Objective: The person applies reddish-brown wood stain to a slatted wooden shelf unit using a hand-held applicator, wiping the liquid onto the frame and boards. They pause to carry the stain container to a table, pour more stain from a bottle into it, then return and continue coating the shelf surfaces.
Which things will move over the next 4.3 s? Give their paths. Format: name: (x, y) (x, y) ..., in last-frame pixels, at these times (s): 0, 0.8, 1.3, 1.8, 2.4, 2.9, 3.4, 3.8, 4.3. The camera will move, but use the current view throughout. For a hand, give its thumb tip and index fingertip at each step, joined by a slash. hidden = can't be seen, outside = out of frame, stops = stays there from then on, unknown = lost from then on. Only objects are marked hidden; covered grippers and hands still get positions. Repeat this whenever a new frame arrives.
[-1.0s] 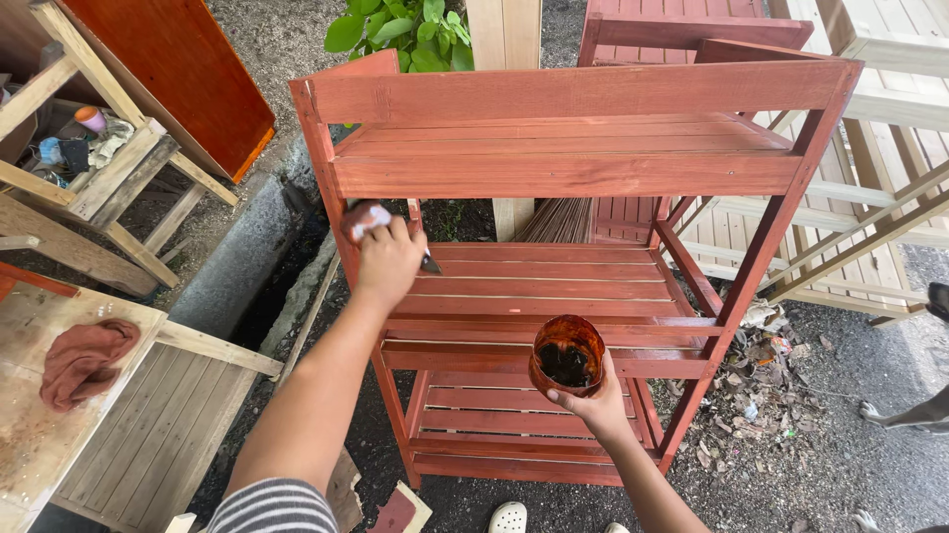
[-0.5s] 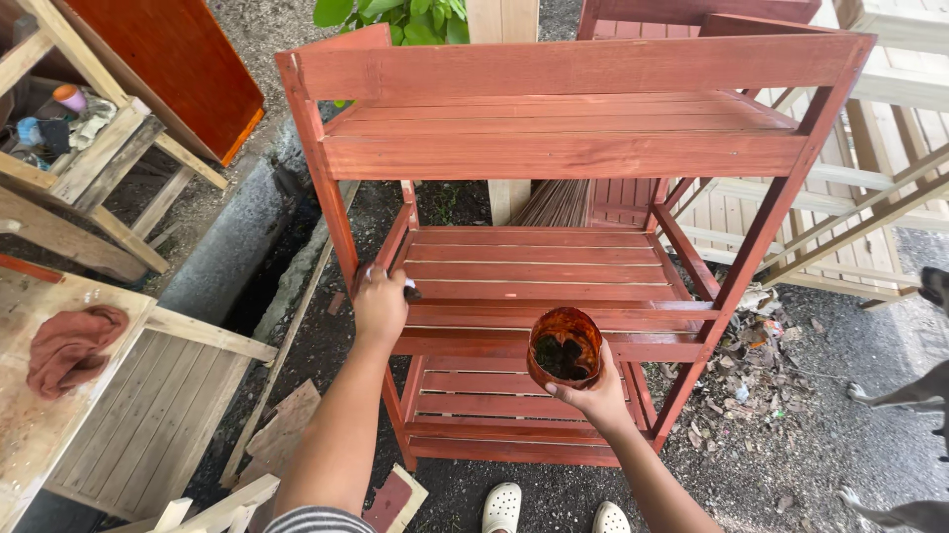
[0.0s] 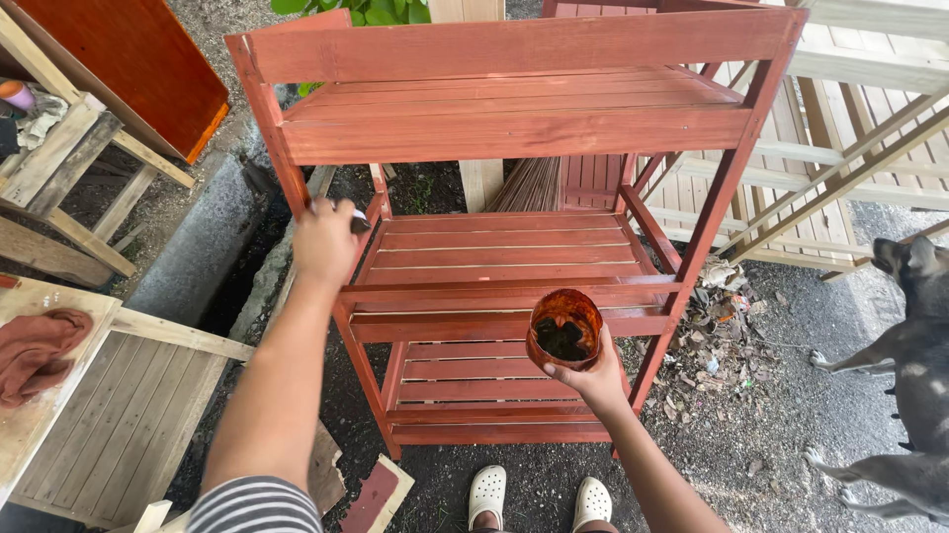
paintbrush with cloth-wrapped handle: (338, 216) (604, 263) (616, 234) (600, 190) (608, 257) (776, 337) (759, 367) (755, 316) (652, 277)
orange plastic stain container: (565, 330) (700, 372) (749, 382) (736, 368) (744, 368) (721, 354) (733, 370) (720, 350) (737, 304)
left hand: (350, 229)/(345, 215) (610, 259)/(591, 254) (621, 221)/(606, 223) (591, 179)/(597, 178) (616, 246)/(602, 245) (776, 346)/(782, 332) (742, 372)/(759, 364) (754, 327)/(749, 314) (654, 279)/(649, 268)
right hand: (547, 367)/(575, 316) (673, 401)/(727, 356) (727, 413)/(777, 365) (720, 403)/(746, 351) (724, 399)/(757, 349) (698, 387)/(732, 326) (698, 393)/(732, 337) (702, 380)/(723, 327) (716, 335)/(745, 289)

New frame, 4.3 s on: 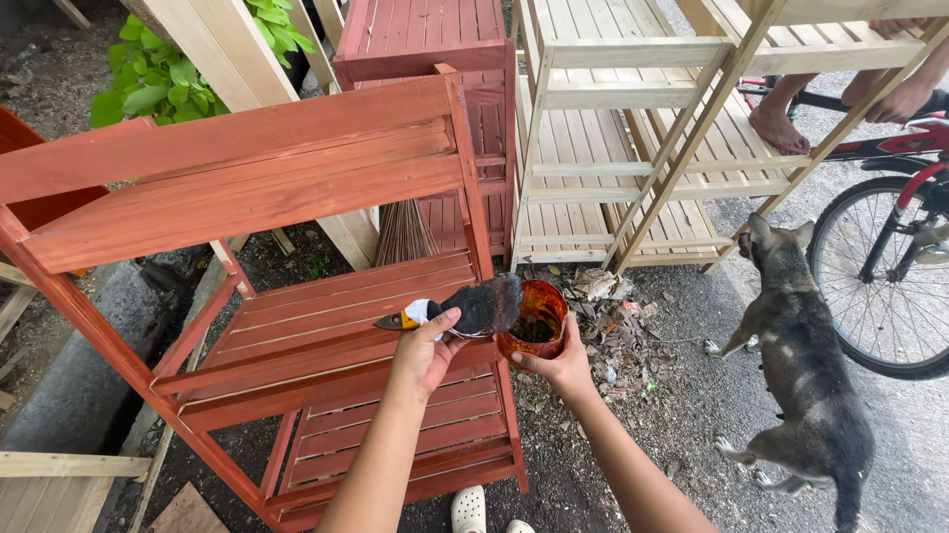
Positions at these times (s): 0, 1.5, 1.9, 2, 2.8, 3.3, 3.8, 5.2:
paintbrush with cloth-wrapped handle: (452, 311) (420, 146) (418, 140) (416, 141) (390, 136) (374, 119) (344, 148) (95, 210)
orange plastic stain container: (534, 321) (545, 278) (548, 278) (546, 279) (510, 260) (507, 251) (468, 252) (357, 265)
left hand: (451, 313)/(451, 303) (428, 135)/(428, 146) (424, 128)/(419, 135) (425, 126)/(419, 134) (400, 130)/(391, 140) (384, 129)/(371, 111) (352, 158)/(345, 145) (119, 215)/(115, 211)
right hand: (516, 355)/(544, 306) (518, 302)/(557, 270) (522, 305)/(564, 269) (519, 306)/(561, 270) (485, 292)/(523, 255) (487, 283)/(515, 242) (452, 283)/(479, 238) (338, 298)/(367, 249)

